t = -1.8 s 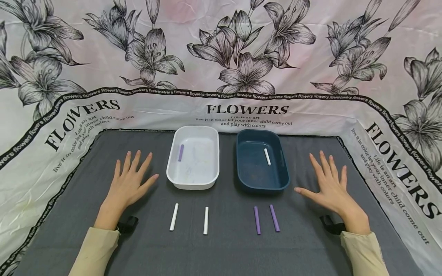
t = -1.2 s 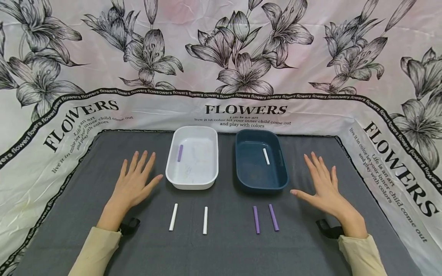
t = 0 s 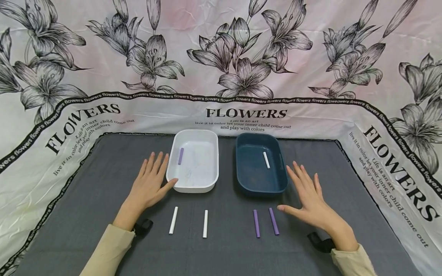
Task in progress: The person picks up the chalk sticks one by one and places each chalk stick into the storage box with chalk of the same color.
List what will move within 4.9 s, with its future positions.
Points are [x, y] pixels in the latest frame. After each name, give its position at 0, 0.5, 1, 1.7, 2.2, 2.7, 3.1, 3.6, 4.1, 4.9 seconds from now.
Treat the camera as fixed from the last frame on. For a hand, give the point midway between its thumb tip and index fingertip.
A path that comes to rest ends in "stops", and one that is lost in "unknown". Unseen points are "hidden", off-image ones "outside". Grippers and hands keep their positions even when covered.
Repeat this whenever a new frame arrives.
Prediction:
purple chalk stick: [256, 223] [256, 223] [256, 223] [256, 223] [256, 223] [256, 223] [256, 223] [256, 222] [251, 221] [244, 210]
right hand: [285, 187] [277, 193] [271, 201] [263, 212] [259, 218] [257, 222] [256, 222] [256, 220] [252, 218] [245, 208]

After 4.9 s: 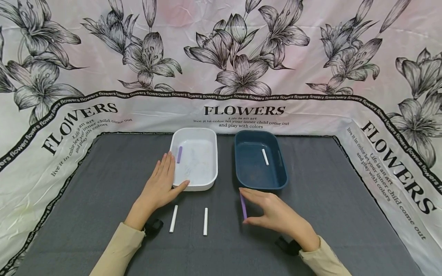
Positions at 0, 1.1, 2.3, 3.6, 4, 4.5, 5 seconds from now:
purple chalk stick: [244, 207] [227, 182] [212, 155] [192, 139] [188, 139] [189, 141] [191, 146]
right hand: [245, 205] [229, 182] [214, 155] [195, 138] [190, 138] [192, 140] [194, 144]

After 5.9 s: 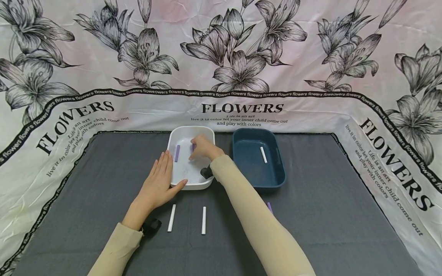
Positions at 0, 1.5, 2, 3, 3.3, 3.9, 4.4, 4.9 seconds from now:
right hand: [194, 151] [194, 152] [193, 153] [190, 146] [190, 141] [197, 134] [205, 135] [223, 144]

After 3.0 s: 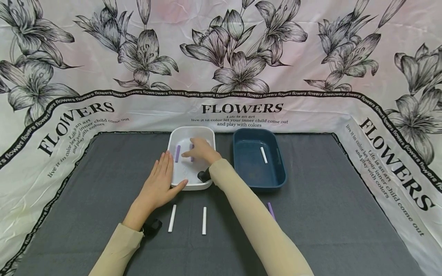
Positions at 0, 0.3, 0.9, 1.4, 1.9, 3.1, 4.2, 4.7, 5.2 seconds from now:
right hand: [190, 146] [190, 142] [197, 135] [204, 136] [223, 145] [275, 168] [281, 197] [275, 212] [272, 210]

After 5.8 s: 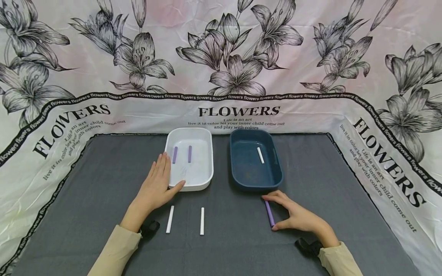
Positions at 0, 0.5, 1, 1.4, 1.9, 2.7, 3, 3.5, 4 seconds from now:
purple chalk stick: [270, 213] [269, 210] [268, 208] [269, 208] [266, 202] [254, 182] [247, 172] [237, 156] [225, 148]
right hand: [269, 211] [269, 207] [269, 205] [269, 205] [267, 199] [255, 181] [249, 171] [239, 155] [227, 146]

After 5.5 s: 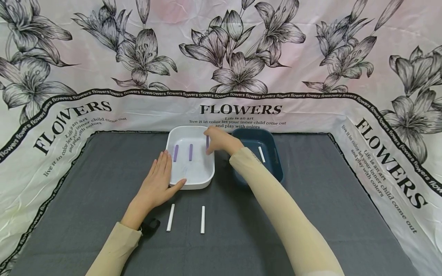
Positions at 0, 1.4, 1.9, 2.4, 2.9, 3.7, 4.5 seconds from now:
purple chalk stick: [207, 143] hidden hidden hidden hidden hidden [207, 154]

